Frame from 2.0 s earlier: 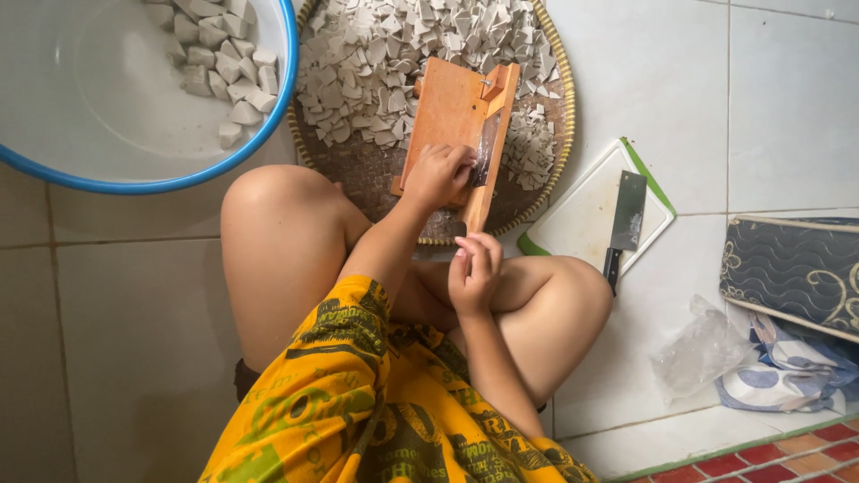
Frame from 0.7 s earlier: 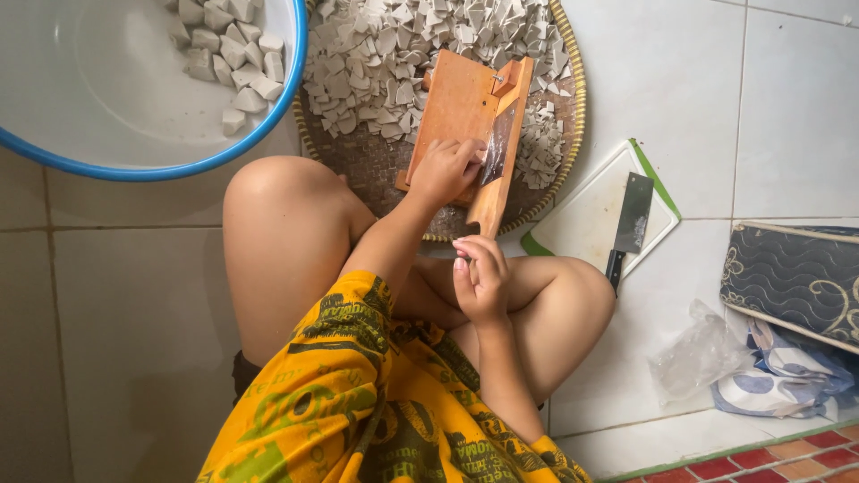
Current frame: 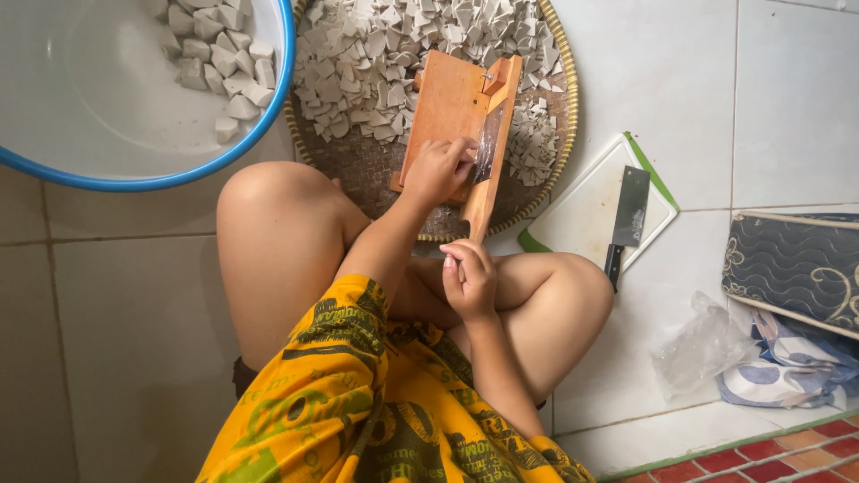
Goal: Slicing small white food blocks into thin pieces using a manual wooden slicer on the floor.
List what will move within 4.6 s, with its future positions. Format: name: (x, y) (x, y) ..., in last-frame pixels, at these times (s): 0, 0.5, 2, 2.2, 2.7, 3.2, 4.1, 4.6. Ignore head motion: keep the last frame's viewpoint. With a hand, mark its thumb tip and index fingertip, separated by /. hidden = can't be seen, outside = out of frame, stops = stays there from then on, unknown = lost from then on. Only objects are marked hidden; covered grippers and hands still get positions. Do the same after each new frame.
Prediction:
wooden slicer with lever blade: (463, 125) (486, 128) (459, 125) stops
left hand: (470, 164)/(473, 149) (468, 152)/(470, 134) (493, 158)/(515, 151) (375, 189)/(398, 172) (380, 203)/(399, 189) stops
right hand: (452, 257)/(443, 248) (467, 244)/(456, 238) (500, 153)/(499, 143) (477, 167)/(483, 138) (498, 186)/(492, 183) (509, 190)/(499, 172) (511, 171)/(507, 166) (528, 157)/(519, 161)

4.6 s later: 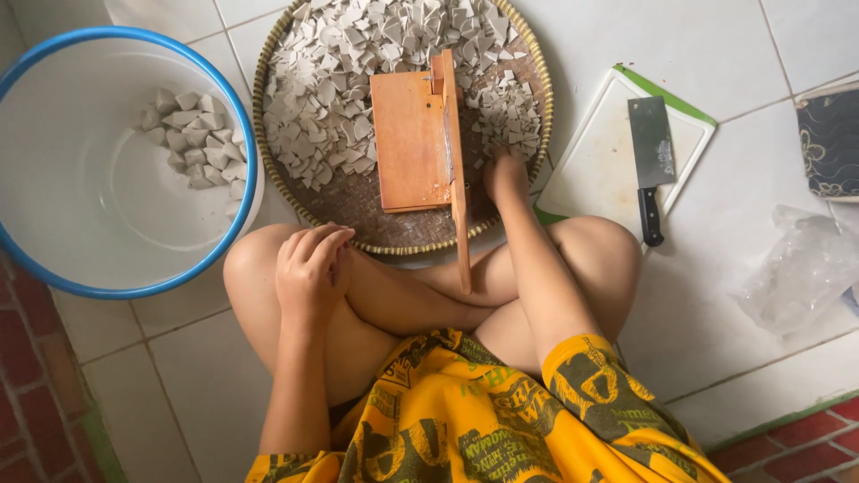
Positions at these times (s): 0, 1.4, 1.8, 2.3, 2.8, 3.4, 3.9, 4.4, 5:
left hand: (341, 244)/(351, 232) (350, 231)/(361, 218) (352, 226)/(364, 213) (350, 221)/(362, 209) (350, 218)/(361, 207) (345, 220)/(354, 208) stops
right hand: (498, 143)/(497, 148) (450, 145)/(447, 122) (461, 125)/(465, 97) (469, 115)/(474, 94) (479, 104)/(494, 98) (509, 110)/(520, 91) (482, 149)/(490, 110) (510, 107)/(513, 88) (507, 94)/(517, 99)

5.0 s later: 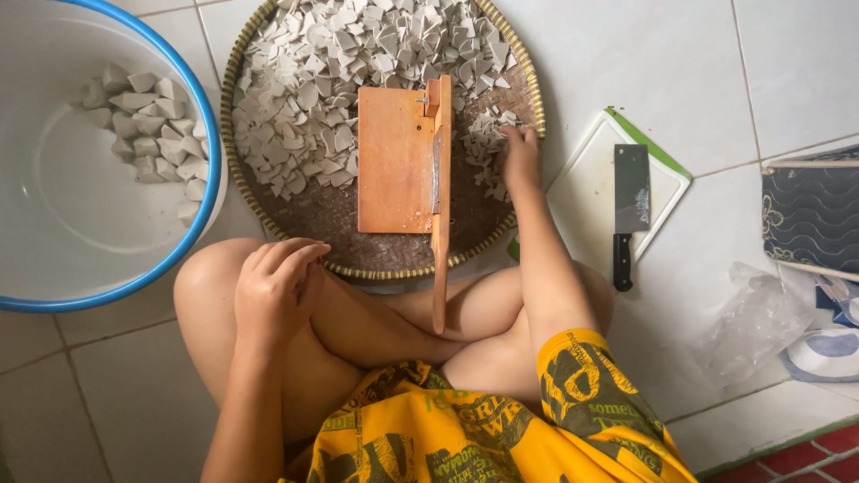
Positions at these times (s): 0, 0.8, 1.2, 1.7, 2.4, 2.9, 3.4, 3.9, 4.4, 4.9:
white food chunk: (195, 190) (195, 190) (195, 190) (195, 190) (195, 190) (195, 190) (195, 190) (195, 190) (190, 183) (184, 174)
left hand: (311, 258)/(324, 247) (310, 260)/(322, 249) (307, 261)/(321, 250) (310, 264)/(324, 251) (312, 261)/(326, 249) (317, 283)/(319, 279) (275, 310)/(282, 308) (110, 194)/(114, 176) (190, 168)/(187, 160) (213, 182)/(223, 174)
right hand: (501, 125)/(509, 130) (513, 169)/(511, 159) (497, 202)/(502, 203) (481, 192)/(488, 190) (472, 169)/(473, 155) (559, 172)/(570, 155) (564, 192)/(555, 175) (661, 236)/(671, 223) (647, 217)/(658, 207) (637, 218)/(646, 200)

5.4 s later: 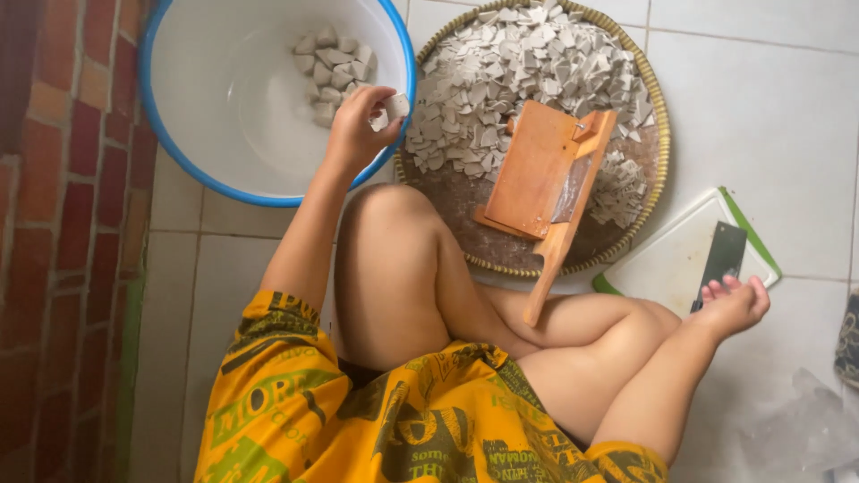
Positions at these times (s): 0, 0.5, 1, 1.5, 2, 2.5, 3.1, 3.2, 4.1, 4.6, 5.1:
cleaver with black handle: (721, 266) (721, 266) (719, 263) (722, 270) (736, 190) (555, 167) (550, 165) (551, 165) (548, 162) (546, 162) (546, 175)
white food chunk: (395, 107) (555, 154) (556, 163) (573, 164) (541, 175) (530, 177) (529, 177) (531, 177) (529, 177) hidden hidden
left hand: (400, 119)/(395, 96) (543, 163)/(546, 135) (542, 170)/(545, 143) (566, 177)/(566, 147) (533, 183)/(539, 161) (522, 188)/(528, 167) (523, 188)/(530, 167) (523, 188)/(530, 168) (523, 189)/(528, 169) (525, 159)/(524, 136) (581, 113)/(586, 73)
right hand: (744, 292)/(755, 277) (741, 286)/(742, 271) (724, 282)/(731, 281) (694, 293)/(719, 291) (705, 230)/(703, 226) (548, 209)/(557, 208) (543, 208)/(553, 203) (542, 208)/(554, 204) (542, 204)/(550, 201) (538, 205)/(543, 205) (536, 200)/(549, 200)

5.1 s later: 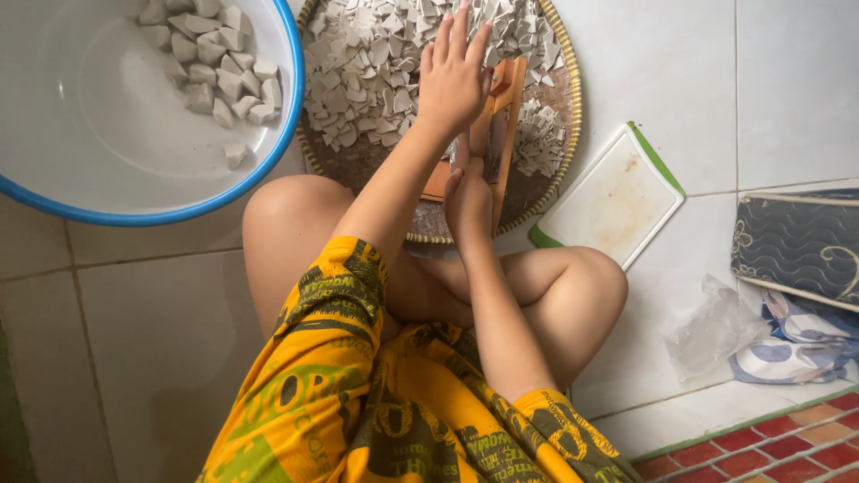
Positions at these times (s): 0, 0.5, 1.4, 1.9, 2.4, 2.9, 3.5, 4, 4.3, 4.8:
cleaver with black handle: (462, 141) (457, 142) (452, 140) (457, 125) (513, 149) (524, 150) (492, 141) (468, 139) stops
left hand: (487, 68)/(485, 22) (458, 74)/(475, 27) (466, 70)/(451, 23) (441, 168)/(430, 134) (436, 146)/(432, 126) (466, 119)/(465, 89) (451, 159)/(450, 135) (441, 164)/(440, 134) stops
right hand: (456, 170)/(469, 168) (485, 176)/(485, 185) (452, 170)/(463, 182) (463, 175)/(467, 177) (499, 200)/(499, 204) (504, 196)/(501, 199) (486, 190)/(491, 191) (469, 191)/(473, 191) stops

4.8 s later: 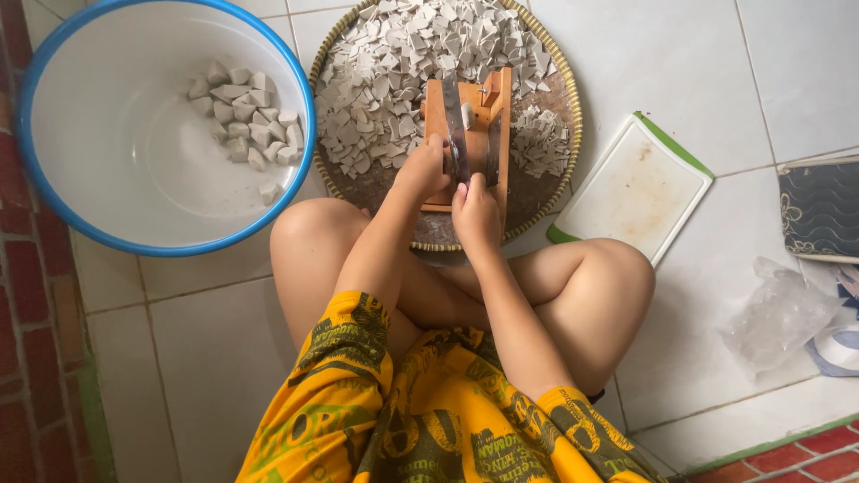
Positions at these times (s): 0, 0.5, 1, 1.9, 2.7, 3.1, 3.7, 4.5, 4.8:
cleaver with black handle: (456, 140) (458, 139) (456, 140) (454, 146) (453, 145) (535, 117) (680, 186) (653, 184) (641, 193)
white food chunk: (448, 158) (448, 158) hidden hidden (450, 168) (450, 168) (429, 153) (448, 110) (446, 107)
left hand: (446, 176)/(441, 145) (447, 177)/(442, 145) (443, 169)/(439, 135) (462, 127)/(463, 102) (447, 125)/(444, 92) (432, 141)/(428, 121) (431, 161)/(431, 133) (456, 122)/(447, 99) (457, 120)/(447, 98)
right hand: (463, 187)/(468, 190) (464, 186)/(468, 189) (462, 186)/(468, 184) (461, 180)/(464, 189) (458, 184)/(462, 188) (531, 165)/(534, 168) (653, 192)/(652, 192) (628, 205)/(650, 200) (608, 210)/(632, 204)

